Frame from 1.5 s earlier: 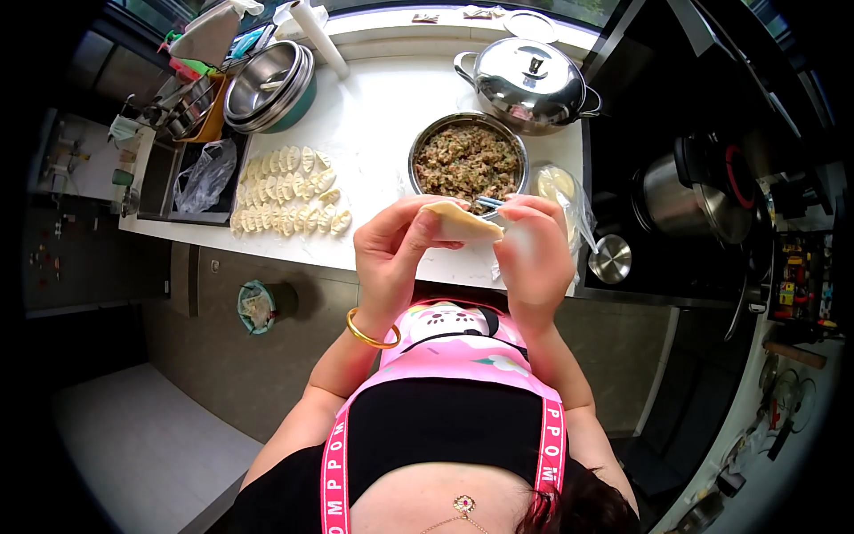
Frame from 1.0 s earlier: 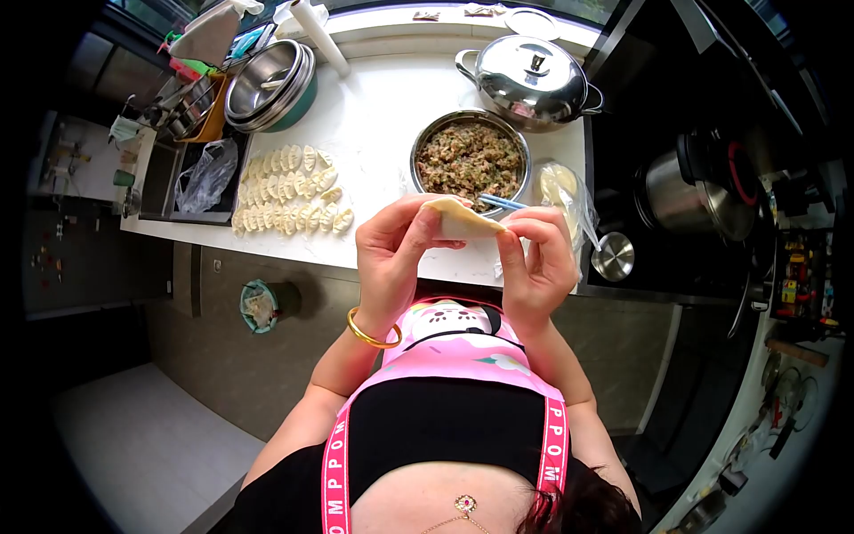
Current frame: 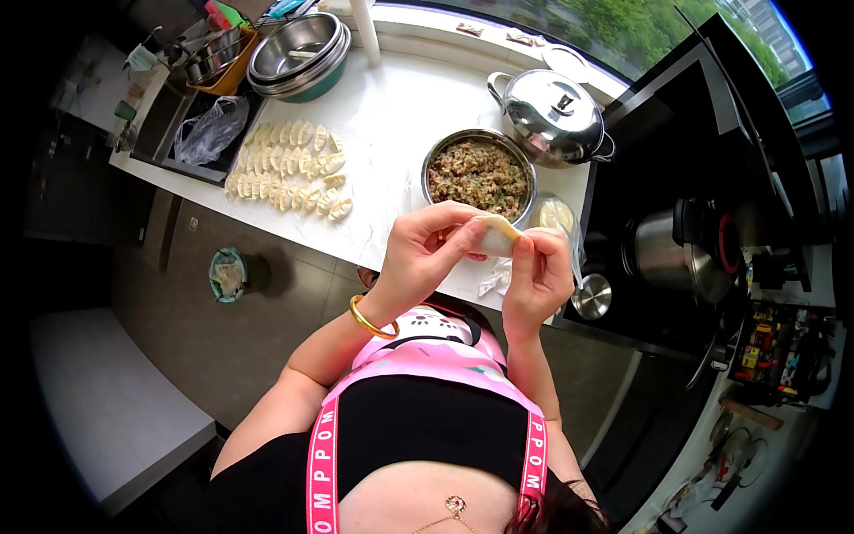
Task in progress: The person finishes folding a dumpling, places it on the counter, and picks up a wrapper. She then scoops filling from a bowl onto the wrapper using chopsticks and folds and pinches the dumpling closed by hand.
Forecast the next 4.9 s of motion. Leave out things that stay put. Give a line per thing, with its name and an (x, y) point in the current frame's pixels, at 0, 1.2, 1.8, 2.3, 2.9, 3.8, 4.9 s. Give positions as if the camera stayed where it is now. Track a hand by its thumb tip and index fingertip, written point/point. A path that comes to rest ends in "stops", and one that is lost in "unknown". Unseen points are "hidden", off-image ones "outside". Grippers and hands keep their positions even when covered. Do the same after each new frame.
pleated dumpling: (496, 235) (504, 238) (496, 242) (490, 239) (487, 236) (471, 234) (468, 234)
left hand: (477, 227)/(490, 220) (492, 243)/(499, 229) (484, 240)/(482, 226) (481, 239)/(479, 228) (470, 232)/(472, 224) (467, 233)/(461, 200) (458, 234)/(459, 225)
right hand: (515, 237)/(519, 235) (502, 238)/(514, 228) (496, 230)/(505, 231) (493, 231)/(501, 230) (496, 232)/(502, 228) (477, 235)/(487, 223) (475, 235)/(480, 228)

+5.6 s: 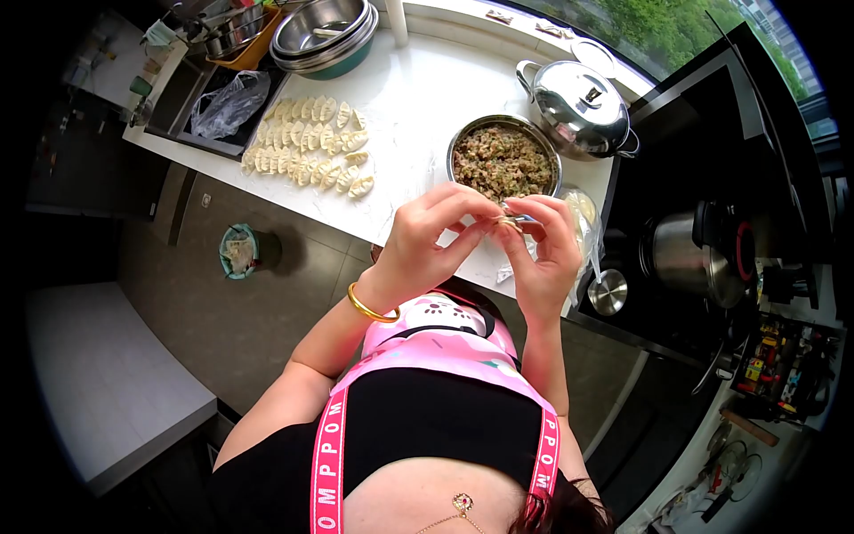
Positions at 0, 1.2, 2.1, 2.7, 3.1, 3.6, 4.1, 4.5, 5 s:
left hand: (485, 223)/(493, 210) (483, 227)/(484, 215) (481, 223)/(486, 214) (489, 230)/(498, 217) (494, 230)/(499, 208) (506, 229)/(510, 212) (506, 217)/(510, 207) (500, 208)/(499, 197) (511, 217)/(515, 205)
right hand: (496, 224)/(509, 214) (496, 231)/(502, 218) (504, 230)/(512, 221) (502, 230)/(519, 215) (512, 228)/(524, 216) (519, 228)/(525, 221) (517, 234)/(537, 209) (511, 243)/(533, 217) (529, 230)/(536, 218)

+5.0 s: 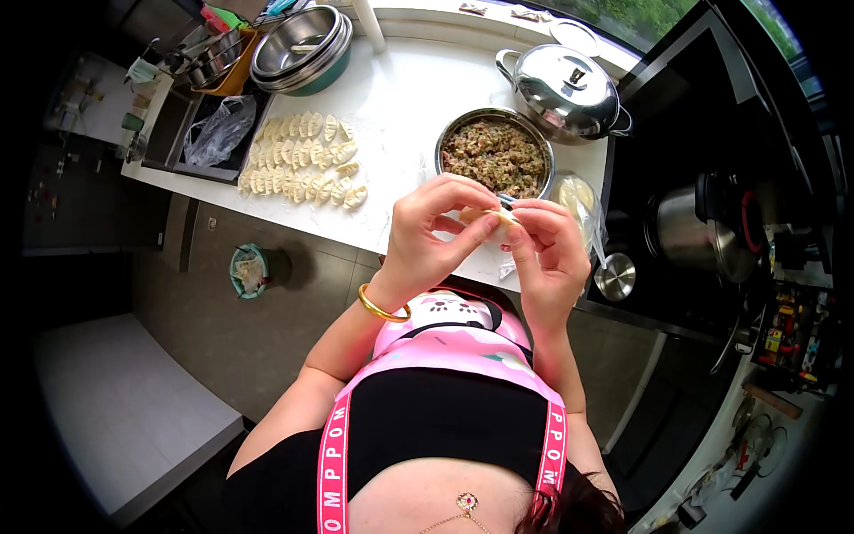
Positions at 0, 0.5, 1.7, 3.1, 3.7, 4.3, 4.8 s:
pleated dumpling: (496, 218) (492, 211) (476, 216) (455, 245) (463, 248) (458, 239) (447, 227)
left hand: (490, 217)/(493, 204) (492, 212)/(493, 203) (485, 227)/(473, 172) (478, 241)/(476, 204) (476, 233)/(475, 220) (475, 234)/(473, 215) (478, 238)/(473, 189)
right hand: (510, 228)/(516, 215) (510, 216)/(519, 213) (507, 223)/(521, 207) (486, 228)/(497, 222) (501, 241)/(512, 237) (485, 231)/(495, 223) (483, 213)/(491, 213)

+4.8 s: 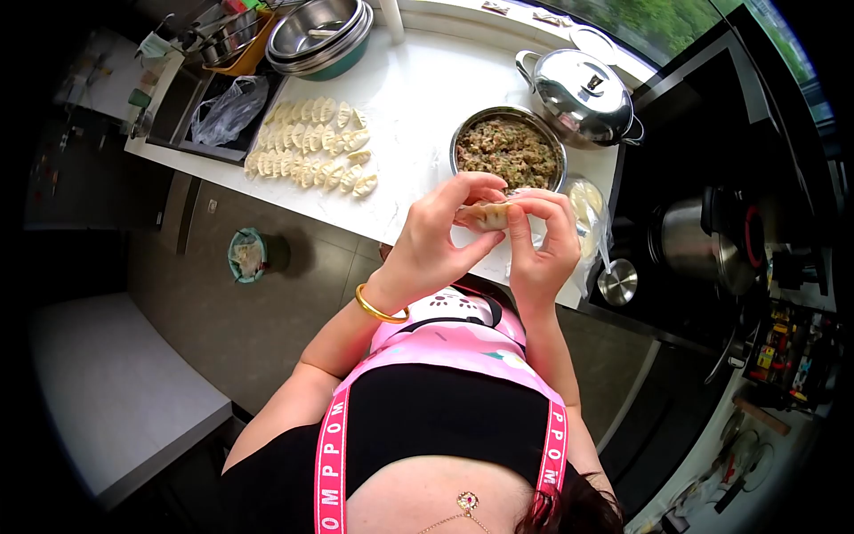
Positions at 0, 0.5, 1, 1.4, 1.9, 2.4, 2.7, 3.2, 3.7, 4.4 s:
pleated dumpling: (487, 215) (436, 192) (371, 148) (333, 134) (380, 145) (377, 118) (378, 112) (374, 116) stops
left hand: (500, 232)/(500, 182) (454, 207)/(446, 137) (382, 162)/(371, 101) (348, 144)/(341, 93) (321, 161)/(314, 129) (293, 177)/(285, 151) (294, 176)/(288, 151) (310, 178)/(307, 151) (418, 215)/(429, 191) (526, 240)/(528, 239)
right hand: (507, 207)/(515, 207) (452, 191)/(455, 185) (382, 157)/(384, 140) (351, 137)/(348, 130) (388, 141)/(388, 139) (381, 113)/(384, 113) (381, 110)/(384, 111) (380, 130)/(387, 122) (463, 220)/(467, 209) (567, 278)/(572, 273)

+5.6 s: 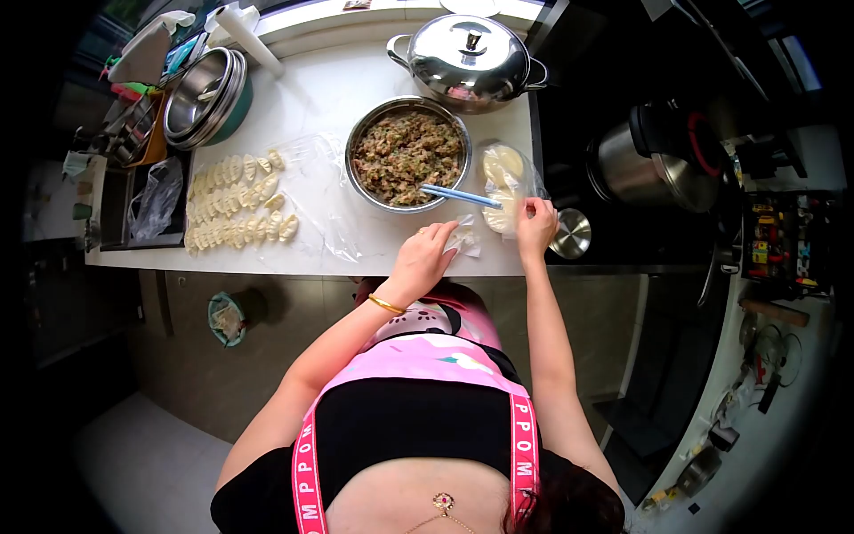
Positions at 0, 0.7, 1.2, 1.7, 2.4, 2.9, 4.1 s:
round dumpling wrapper: (504, 214) (479, 210) (377, 221) (294, 220) (282, 201) (282, 201) (330, 167)
pair of blue chopsticks: (460, 195) (460, 195) (460, 195) (460, 192) (449, 195) (446, 203) (382, 146)
lump of meat and vegetable filling: hidden hidden hidden hidden hidden (388, 193) (318, 166)
left hand: (450, 252)/(452, 225) (391, 182)/(453, 186) (313, 200)/(383, 185) (239, 210)/(295, 185) (231, 185)/(290, 171) (232, 183)/(290, 174) (276, 150)/(342, 133)
right hand: (519, 203)/(525, 202) (509, 200)/(507, 197) (425, 189)/(426, 182) (465, 194)/(467, 193) (461, 178)/(453, 189) (473, 190)/(460, 198) (445, 99)/(427, 129)

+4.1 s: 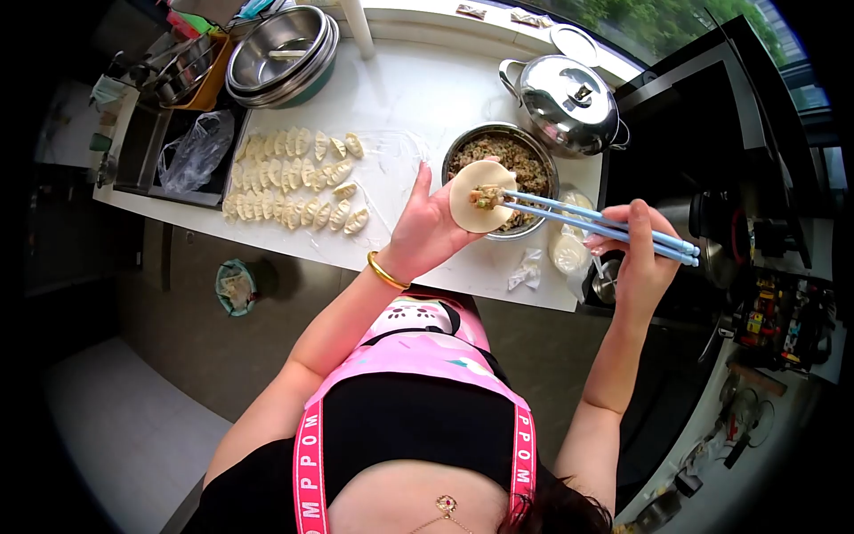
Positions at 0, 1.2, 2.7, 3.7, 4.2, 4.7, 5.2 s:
round dumpling wrapper: (482, 196) (465, 198) (456, 192) (425, 191) (436, 201) (448, 203) (452, 221)
pair of blue chopsticks: (594, 224) (551, 228) (520, 247) stops
lump of meat and vegetable filling: (486, 198) (462, 196) (454, 191) (427, 196) (431, 205) (447, 201) (454, 218)
left hand: (422, 157)/(494, 163) (402, 163)/(477, 162) (385, 158)/(464, 155) (363, 177)/(434, 154) (387, 187)/(455, 175) (382, 173)/(455, 165) (386, 177)/(466, 178)
right hand: (641, 201)/(611, 212) (635, 234)/(600, 237) (518, 252)/(516, 249) (434, 222)/(445, 222) (448, 199)/(461, 201) (444, 245)/(450, 246) (478, 189)/(487, 183)

